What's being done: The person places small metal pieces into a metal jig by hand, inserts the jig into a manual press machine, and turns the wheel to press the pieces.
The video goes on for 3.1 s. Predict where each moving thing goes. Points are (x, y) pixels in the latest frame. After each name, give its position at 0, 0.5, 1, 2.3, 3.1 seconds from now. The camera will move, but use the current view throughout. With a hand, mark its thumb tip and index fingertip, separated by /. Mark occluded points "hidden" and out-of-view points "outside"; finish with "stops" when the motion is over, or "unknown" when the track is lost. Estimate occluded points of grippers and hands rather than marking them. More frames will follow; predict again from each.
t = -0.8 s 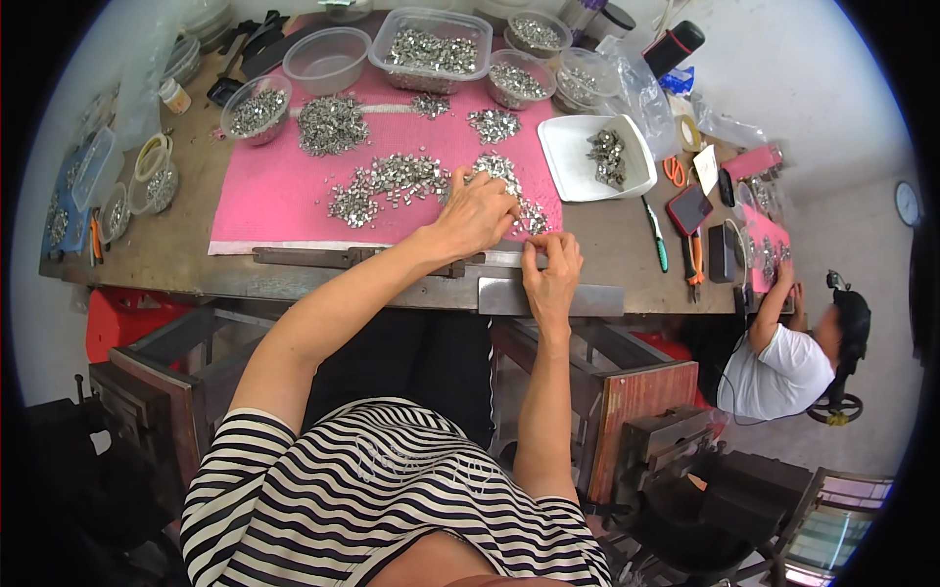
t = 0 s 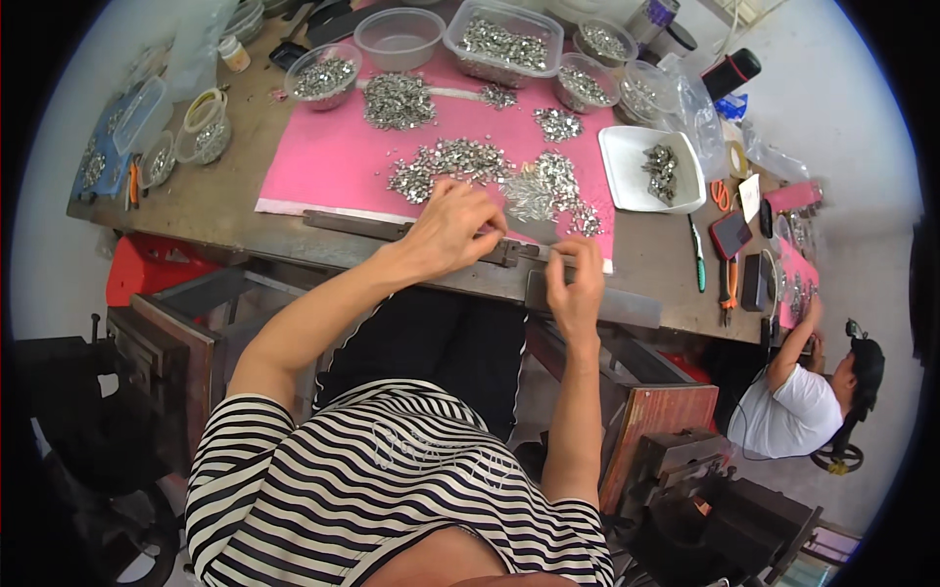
left hand: (497, 233)/(496, 227) (479, 243)/(482, 239) (484, 252)/(487, 244) (477, 240)/(485, 228) (486, 246)/(488, 237)
right hand: (553, 254)/(558, 249) (501, 250)/(503, 241) (576, 258)/(578, 250) (505, 248)/(509, 242) (513, 246)/(518, 235)

